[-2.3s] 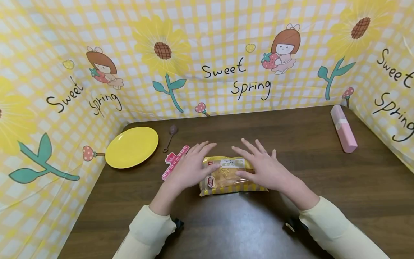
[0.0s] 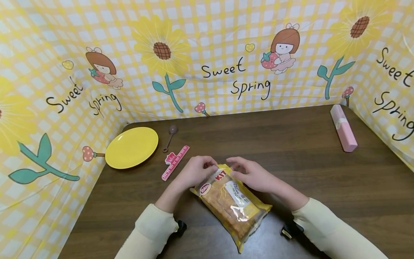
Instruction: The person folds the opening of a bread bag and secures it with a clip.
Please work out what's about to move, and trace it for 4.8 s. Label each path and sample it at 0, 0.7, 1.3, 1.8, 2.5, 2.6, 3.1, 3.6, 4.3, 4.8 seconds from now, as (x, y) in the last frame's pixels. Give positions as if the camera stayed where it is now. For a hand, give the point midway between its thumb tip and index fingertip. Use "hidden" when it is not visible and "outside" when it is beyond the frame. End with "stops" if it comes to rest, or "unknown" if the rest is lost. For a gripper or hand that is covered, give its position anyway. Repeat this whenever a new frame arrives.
left hand: (211, 168) (215, 169) (214, 170) (212, 172) (213, 171) (213, 172) (212, 174) (211, 169) (173, 146) (171, 152)
right hand: (221, 167) (222, 171) (221, 171) (221, 172) (222, 172) (222, 174) stops

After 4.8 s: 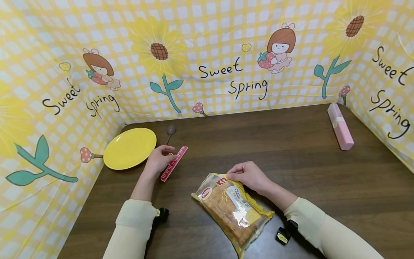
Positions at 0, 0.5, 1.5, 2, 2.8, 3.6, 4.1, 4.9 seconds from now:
pink piano-pattern bag clip: (174, 163) (176, 163) (194, 173) (201, 176) (201, 178) (198, 179) stops
left hand: (169, 152) (168, 159) (189, 165) (196, 167) (196, 169) (193, 170) stops

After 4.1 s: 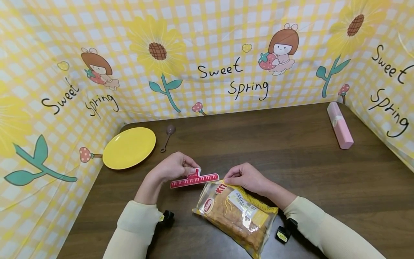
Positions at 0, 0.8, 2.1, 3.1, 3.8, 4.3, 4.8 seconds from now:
yellow bread bag: (235, 214) (236, 215) (236, 211) (233, 208) (231, 207) stops

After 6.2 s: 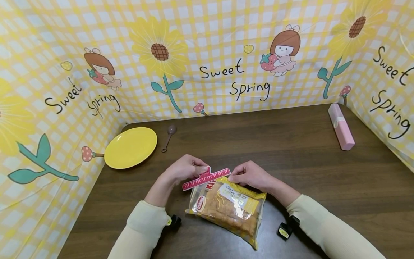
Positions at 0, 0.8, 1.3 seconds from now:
yellow bread bag: (227, 207) (224, 198) (223, 183)
pink piano-pattern bag clip: (206, 178) (202, 174) (197, 166)
left hand: (201, 169) (197, 164) (191, 158)
right hand: (222, 179) (228, 169) (236, 154)

